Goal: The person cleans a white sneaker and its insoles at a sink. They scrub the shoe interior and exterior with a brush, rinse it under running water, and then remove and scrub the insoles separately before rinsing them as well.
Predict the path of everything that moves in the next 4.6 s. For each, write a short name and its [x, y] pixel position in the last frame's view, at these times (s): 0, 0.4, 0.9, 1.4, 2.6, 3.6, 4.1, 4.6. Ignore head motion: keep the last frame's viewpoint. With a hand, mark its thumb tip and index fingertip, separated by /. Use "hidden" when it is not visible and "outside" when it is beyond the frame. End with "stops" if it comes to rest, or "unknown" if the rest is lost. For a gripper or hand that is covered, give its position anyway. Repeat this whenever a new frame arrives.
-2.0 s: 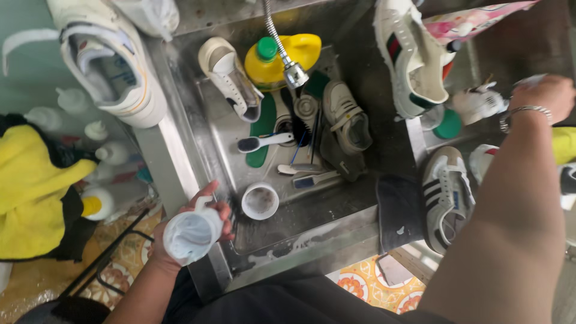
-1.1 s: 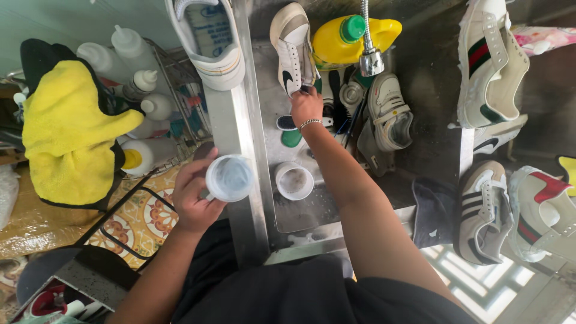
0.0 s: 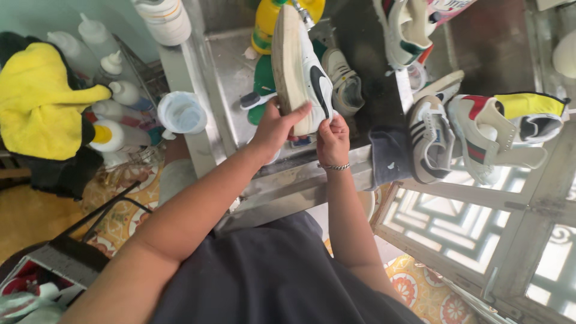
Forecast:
translucent plastic measuring cup: [182, 113] [182, 113] [182, 113] [182, 113] [185, 104] [190, 151] [144, 151] [146, 160]
white Nike sneaker with black swoosh: [301, 74] [372, 67] [306, 87] [254, 161] [231, 200] stops
left hand: [305, 110]/[289, 99] [334, 113]/[325, 63] [290, 103]/[302, 110] [224, 175]/[251, 183] [200, 125]/[172, 116] [181, 163]/[171, 171] [165, 169]/[140, 178] [173, 170]/[152, 179]
right hand: [322, 119]/[321, 111] [315, 119]/[315, 113] [334, 131]/[343, 127] [286, 147]/[298, 147] [291, 181]/[293, 169] [212, 196]/[204, 164] [217, 226]/[211, 190] [176, 236]/[179, 201]

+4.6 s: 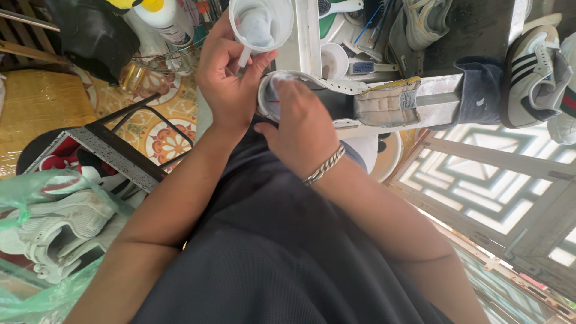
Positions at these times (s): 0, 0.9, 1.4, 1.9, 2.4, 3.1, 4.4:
translucent plastic measuring cup: [261, 22] [262, 25] [274, 26] [310, 34] [298, 21] [265, 12] [264, 17]
left hand: [273, 50]/[248, 55] [274, 52]/[250, 61] [277, 56]/[246, 61] [276, 65]/[273, 65] [273, 43]/[260, 56] [279, 52]/[257, 30] [278, 54]/[257, 36]
right hand: [260, 129]/[274, 88] [261, 137]/[273, 114] [317, 129]/[330, 113] [275, 112]/[292, 27] [313, 74]/[295, 22] [295, 103]/[303, 90] [296, 171]/[303, 113]

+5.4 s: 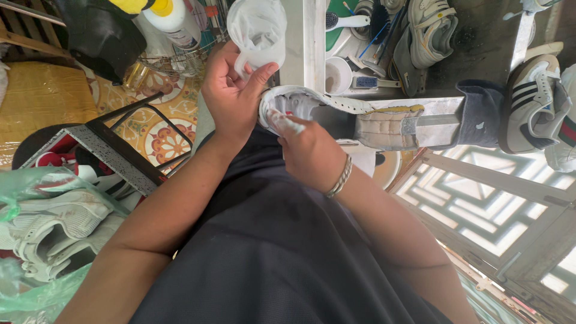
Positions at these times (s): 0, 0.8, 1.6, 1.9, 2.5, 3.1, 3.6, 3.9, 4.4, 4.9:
translucent plastic measuring cup: [257, 31] [259, 31] [264, 30] [290, 39] [310, 37] [273, 13] [267, 24] [271, 25] [261, 30] [314, 14]
white Nike sneaker with black swoosh: [328, 115] [328, 115] [328, 115] [328, 115] [328, 115] [328, 115] [328, 115] [328, 115] [331, 116] [496, 26]
left hand: [273, 66]/[255, 50] [273, 69]/[253, 50] [274, 68]/[252, 65] [278, 58]/[256, 63] [284, 57]/[268, 74] [265, 39]/[249, 43] [274, 62]/[253, 62] [274, 62]/[254, 63] [270, 65]/[249, 60] [320, 52]/[308, 42]
right hand: [285, 143]/[269, 116] [278, 129]/[276, 117] [287, 162]/[287, 139] [315, 128]/[339, 88] [285, 111]/[280, 30] [395, 63]/[344, 50] [266, 160]/[274, 118] [276, 164]/[293, 111] [306, 148]/[306, 134] [464, 87]/[486, 72]

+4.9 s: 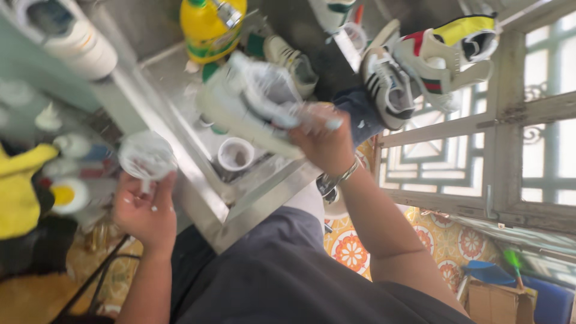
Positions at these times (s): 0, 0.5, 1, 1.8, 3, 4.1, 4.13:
translucent plastic measuring cup: [147, 157] [192, 180] [178, 187] [192, 154] [200, 112] [229, 89] [229, 89]
white Nike sneaker with black swoosh: [252, 103] [326, 40] [354, 15] [362, 25] [364, 42] stops
left hand: [173, 175]/[159, 175] [203, 170]/[191, 172] [196, 161]/[186, 154] [200, 147]/[181, 143] [206, 108]/[189, 101] unknown

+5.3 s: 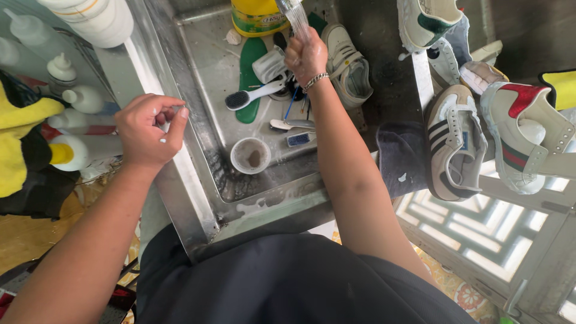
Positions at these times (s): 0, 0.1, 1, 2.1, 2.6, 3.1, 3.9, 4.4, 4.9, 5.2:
white insole with green underside: [250, 77] [250, 77] [250, 77] [250, 77] [250, 77] [250, 77] [219, 64] [212, 86] [128, 184] [101, 224]
white scrub brush with blue bristles: [301, 140] [301, 140] [301, 140] [301, 140] [301, 140] [301, 140] [301, 140] [301, 140] [290, 144] [284, 123]
white-handled brush with dark oval head: [255, 94] [255, 94] [255, 94] [255, 94] [255, 94] [256, 107] [259, 117] stops
left hand: [184, 108]/[180, 106] [183, 106]/[180, 106] [174, 107]/[173, 108] [176, 94]/[173, 98] [173, 94]/[169, 93] [171, 93]/[168, 94] [183, 99]/[177, 93] [250, 124]/[234, 92] [193, 197]/[191, 164] [177, 233]/[176, 186]
right hand: [305, 22]/[304, 38] [298, 26]/[300, 30] [300, 21]/[296, 33] [289, 38]/[289, 47] [232, 86]/[256, 56] [245, 90]/[264, 83] [229, 82]/[243, 72] [275, 73]/[247, 86] [296, 148]/[307, 143] [281, 140]/[295, 130]

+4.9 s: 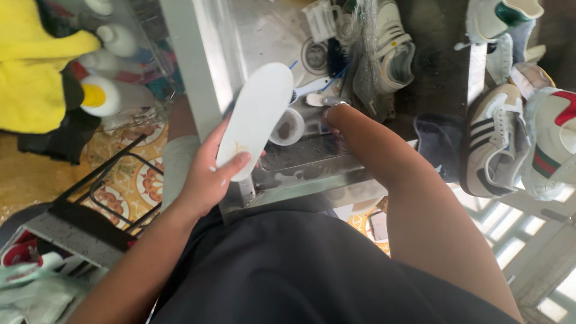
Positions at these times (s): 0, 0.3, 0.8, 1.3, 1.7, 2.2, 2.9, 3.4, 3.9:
white insole with green underside: [255, 120] [210, 158] [174, 176] [192, 177] [216, 267] [306, 260] [345, 243] [346, 253] [347, 261]
white scrub brush with blue bristles: [322, 124] [321, 102] [304, 110] [282, 121] [346, 149] [336, 219] [320, 210] [381, 199] [314, 214]
left hand: [248, 155]/[247, 122] [228, 188]/[230, 142] [208, 206]/[217, 140] [214, 180]/[214, 146] [247, 211]/[247, 153] [286, 203]/[286, 165] [289, 202]/[305, 189] [289, 200]/[305, 190] [293, 200]/[287, 153]
right hand: [327, 129]/[338, 126] [319, 118]/[333, 110] [292, 119]/[287, 112] [299, 128]/[300, 115] [353, 145]/[364, 122] [337, 192]/[339, 175] [328, 194]/[330, 177] [350, 177]/[354, 163] [325, 193]/[327, 181]

